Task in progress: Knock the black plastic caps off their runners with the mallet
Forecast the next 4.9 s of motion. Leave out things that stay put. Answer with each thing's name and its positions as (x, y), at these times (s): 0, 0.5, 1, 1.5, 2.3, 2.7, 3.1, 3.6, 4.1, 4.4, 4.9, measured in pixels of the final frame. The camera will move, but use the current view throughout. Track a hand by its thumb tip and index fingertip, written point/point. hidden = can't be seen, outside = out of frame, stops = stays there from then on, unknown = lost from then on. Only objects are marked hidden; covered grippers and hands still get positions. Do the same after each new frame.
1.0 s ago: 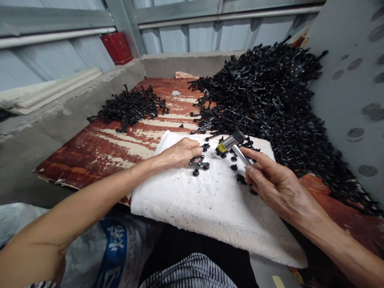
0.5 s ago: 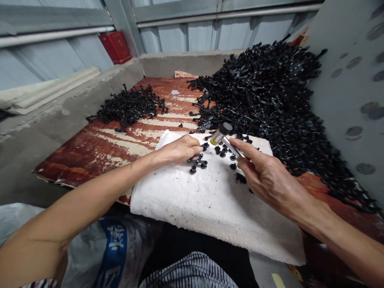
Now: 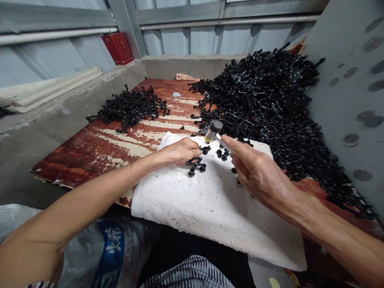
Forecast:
small mallet with yellow tip and black handle: (223, 142) (219, 148) (221, 150) (221, 150) (221, 153) (215, 159) (216, 157) (211, 148) (222, 150) (221, 150) (216, 149)
black plastic runner with caps: (197, 162) (197, 163) (196, 165) (203, 165) (194, 159) (191, 159) (180, 163) (183, 158) (187, 153) (187, 153) (184, 150)
left hand: (201, 154)/(194, 157) (201, 154)/(193, 158) (202, 158)/(196, 166) (197, 166)/(195, 166) (187, 152)/(187, 155) (191, 154)/(183, 161) (185, 156)/(179, 166) (187, 153)/(185, 157) (194, 148)/(190, 152) (194, 148)/(190, 152) (194, 149)/(184, 152)
right hand: (236, 158)/(220, 138) (235, 162)/(217, 146) (212, 157)/(218, 159) (210, 156)/(219, 162) (207, 159)/(216, 166) (205, 166)/(209, 171) (212, 164)/(211, 164) (203, 154)/(207, 152) (214, 152)/(218, 152) (214, 153)/(217, 153) (213, 158)/(210, 151)

